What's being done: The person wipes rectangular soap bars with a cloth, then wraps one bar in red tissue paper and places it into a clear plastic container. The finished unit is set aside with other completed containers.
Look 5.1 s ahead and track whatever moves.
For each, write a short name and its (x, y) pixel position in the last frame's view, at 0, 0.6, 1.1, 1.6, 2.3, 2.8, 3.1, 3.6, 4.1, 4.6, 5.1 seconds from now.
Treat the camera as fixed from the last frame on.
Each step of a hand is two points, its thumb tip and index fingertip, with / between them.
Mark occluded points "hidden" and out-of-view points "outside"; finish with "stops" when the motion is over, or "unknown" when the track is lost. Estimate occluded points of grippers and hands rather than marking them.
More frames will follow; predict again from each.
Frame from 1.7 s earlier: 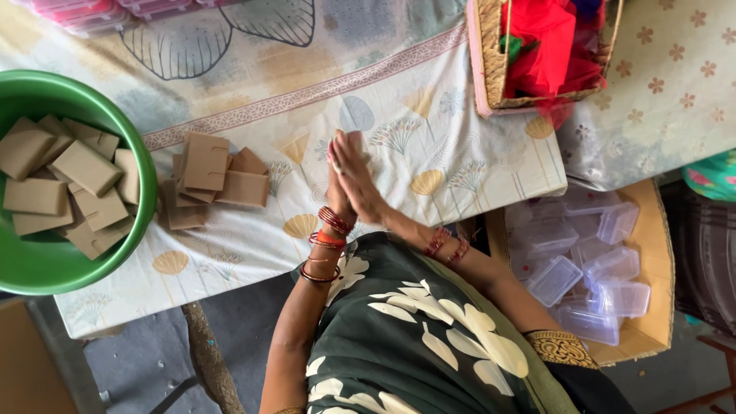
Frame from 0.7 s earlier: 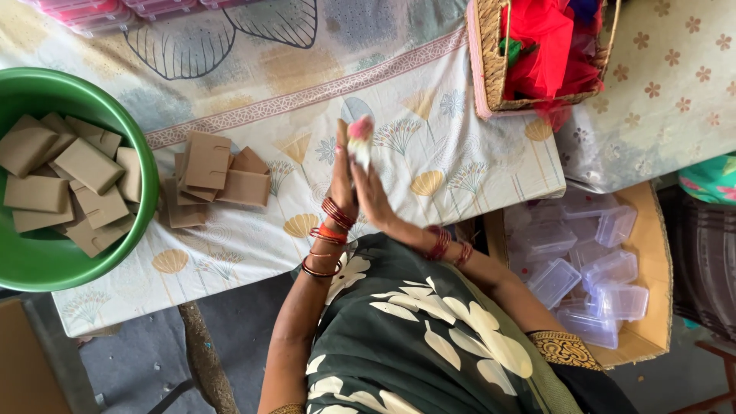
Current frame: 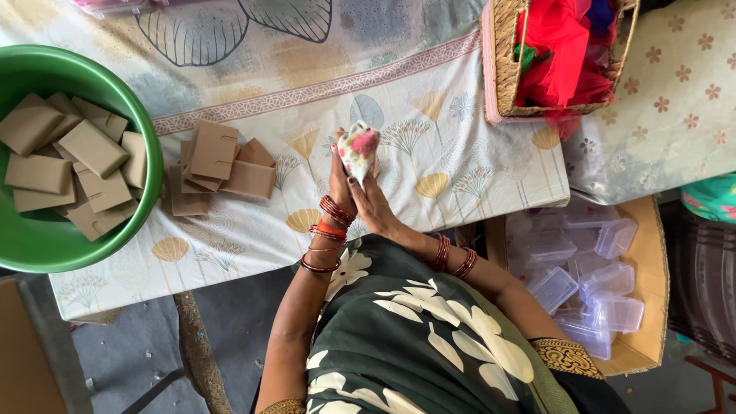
floral wiping cloth: (359, 149) (348, 135) (362, 127) (384, 119) (420, 168) (415, 160) (369, 121) (315, 184) (304, 193) (296, 174) (314, 189)
tan rectangular soap bar: hidden (355, 167) (364, 171) (371, 169) (350, 166) (370, 180) stops
left hand: (337, 147)/(348, 130) (336, 148)/(357, 142) (347, 152)/(361, 138) (366, 161)/(375, 151) (352, 167)/(335, 147) (328, 247)/(321, 225) (332, 254)/(327, 233) (325, 242)/(319, 224) (328, 217)/(320, 200) (295, 195)/(301, 181) (340, 227)/(336, 193)
right hand: (354, 175)/(355, 149) (360, 173)/(362, 155) (369, 134)/(367, 121) (384, 134)/(380, 132) (434, 158)/(421, 151) (439, 139)/(424, 135) (398, 104)/(377, 101) (348, 168)/(340, 164) (385, 219)/(379, 214) (437, 224)/(428, 219) (525, 247)/(521, 242)

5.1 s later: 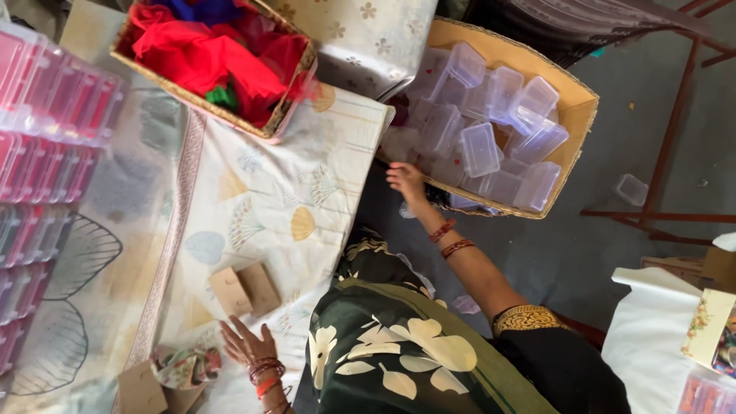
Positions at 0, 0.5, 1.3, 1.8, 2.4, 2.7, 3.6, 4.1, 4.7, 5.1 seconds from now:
tan rectangular soap bar: (230, 292) (230, 292) (230, 292) (230, 292) (230, 292) (230, 292) (230, 292) (230, 292) (253, 222) (285, 146)
tan rectangular soap bar: (259, 289) (259, 289) (259, 289) (259, 289) (259, 289) (259, 289) (259, 289) (259, 289) (295, 232) (320, 191)
clear plastic container: (480, 149) (480, 149) (481, 121) (496, 126) (354, 162) (308, 169) stops
red tissue sheet: hidden hidden hidden hidden hidden (311, 38) (178, 321) (210, 321) (211, 304) (243, 284)
left hand: (264, 325)/(229, 315) (283, 317)/(246, 308) (301, 340)/(274, 333) (292, 338)/(275, 334) (277, 322)/(261, 317) (262, 303)/(244, 299) (243, 305)/(223, 299) (278, 321)/(275, 322) (243, 333)/(228, 334) (237, 297)/(232, 293)
right hand: (397, 168)/(392, 166) (488, 162)/(488, 169) (480, 146)/(474, 160) (486, 136)/(479, 145) (384, 135)/(382, 119) (315, 69)/(315, 39) (259, 337)/(245, 339) (281, 259)/(253, 243) (299, 264)/(269, 252) (308, 204)/(301, 184)

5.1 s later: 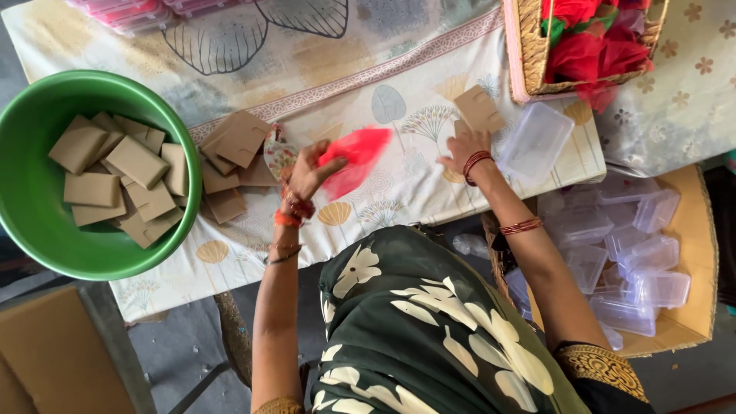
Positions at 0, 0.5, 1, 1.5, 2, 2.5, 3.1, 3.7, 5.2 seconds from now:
red tissue sheet: (353, 159) (345, 128) (374, 137) (403, 115) (404, 112) (392, 109) (377, 78) (385, 12) (376, 143)
left hand: (342, 162)/(338, 155) (340, 121)/(340, 118) (320, 105)/(364, 109) (370, 150)/(361, 131) (359, 142)/(355, 133) (363, 143)/(373, 129) (335, 114)/(325, 112) (274, 47)/(278, 39) (331, 217)/(334, 215)
right hand: (434, 163)/(443, 145) (430, 111)/(424, 107) (392, 140)/(386, 126) (425, 112)/(400, 107) (433, 115)/(419, 108) (391, 130)/(395, 100) (417, 86)/(421, 80) (506, 31)/(499, 4) (433, 191)/(432, 180)

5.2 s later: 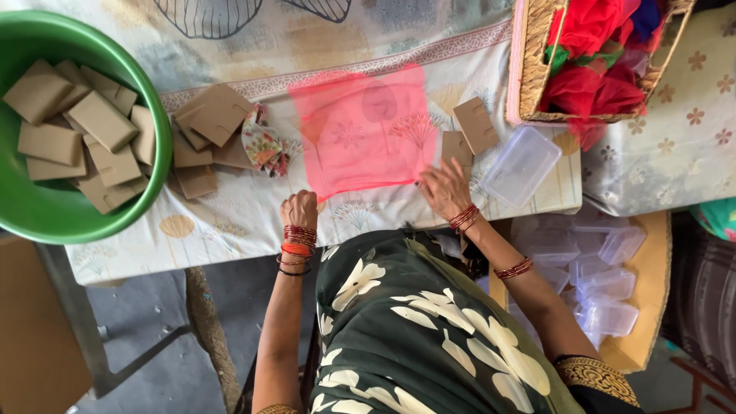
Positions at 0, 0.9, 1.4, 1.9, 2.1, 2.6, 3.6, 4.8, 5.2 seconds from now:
tan rectangular soap bar: (476, 124) (476, 124) (476, 124) (476, 124) (476, 124) (471, 138) (356, 157) (362, 154) (363, 154)
tan rectangular soap bar: (457, 151) (457, 151) (457, 151) (457, 151) (457, 151) (457, 151) (457, 151) (458, 148) (429, 148)
red tissue sheet: (365, 130) (372, 131) (369, 148) (369, 155) (369, 154) (364, 158) stops
left hand: (310, 200)/(312, 198) (358, 178)/(369, 171) (346, 223)/(340, 211) (334, 219)/(344, 218) (335, 221)/(342, 220) (348, 218)/(343, 216) (349, 215)/(345, 213) (356, 175)/(358, 139) (361, 175)/(366, 142)
right hand: (417, 187)/(417, 176) (396, 194)/(388, 184) (404, 223)/(396, 211) (402, 215)/(400, 205) (406, 230)/(414, 224) (460, 150)/(484, 117) (372, 172)/(395, 165) (449, 167)/(480, 136) (429, 171)/(448, 139)

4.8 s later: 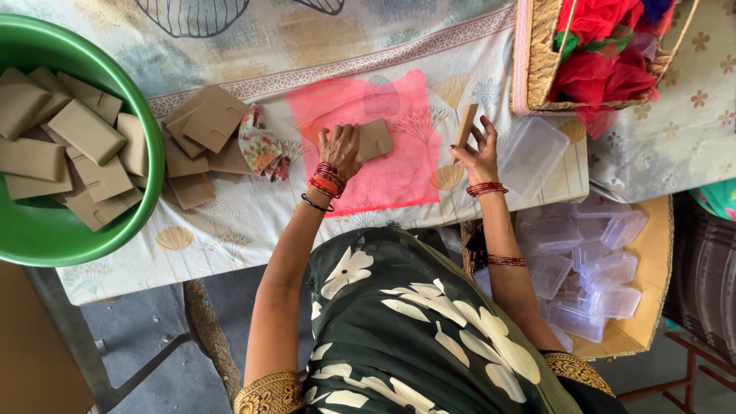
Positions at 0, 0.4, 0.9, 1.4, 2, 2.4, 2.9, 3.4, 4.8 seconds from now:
tan rectangular soap bar: (466, 129) (437, 131) (413, 142) (408, 125) (405, 124) (397, 142) (390, 190) (372, 149) (366, 138)
red tissue sheet: (370, 143) (370, 143) (370, 143) (370, 143) (370, 143) (360, 150) (373, 155) (353, 146) (368, 143)
left hand: (355, 162)/(356, 125) (361, 161)/(364, 127) (346, 178)/(329, 129) (331, 174)/(316, 137) (348, 207)/(349, 193) (342, 151)/(347, 145) (385, 125)/(407, 113) (396, 109)/(399, 87) (352, 160)/(348, 124)
right hand: (452, 149)/(482, 115) (432, 154)/(449, 120) (420, 144)/(410, 139) (440, 114)/(398, 110) (430, 112)/(395, 115) (414, 144)/(388, 131) (391, 205)/(384, 177) (369, 165)/(377, 123) (418, 153)/(418, 126)

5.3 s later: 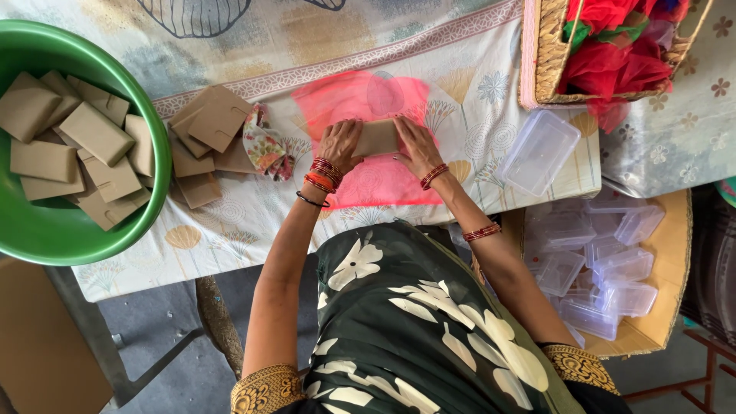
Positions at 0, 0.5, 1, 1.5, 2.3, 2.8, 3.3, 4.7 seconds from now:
red tissue sheet: (371, 143) (371, 143) (371, 143) (381, 140) (378, 150) (371, 156) (378, 159) (380, 165)
left hand: (362, 161)/(360, 121) (365, 161)/(360, 119) (327, 97)/(328, 64) (322, 88)/(324, 82) (321, 119)/(327, 111) (299, 163)/(308, 161) (378, 155)/(373, 113) (334, 161)/(332, 120)
right hand: (396, 157)/(396, 114) (394, 153)/(390, 109) (411, 109)/(419, 68) (415, 88)/(414, 81) (422, 112)/(425, 110) (438, 132)/(432, 134) (414, 151)/(444, 122) (390, 158)/(379, 128)

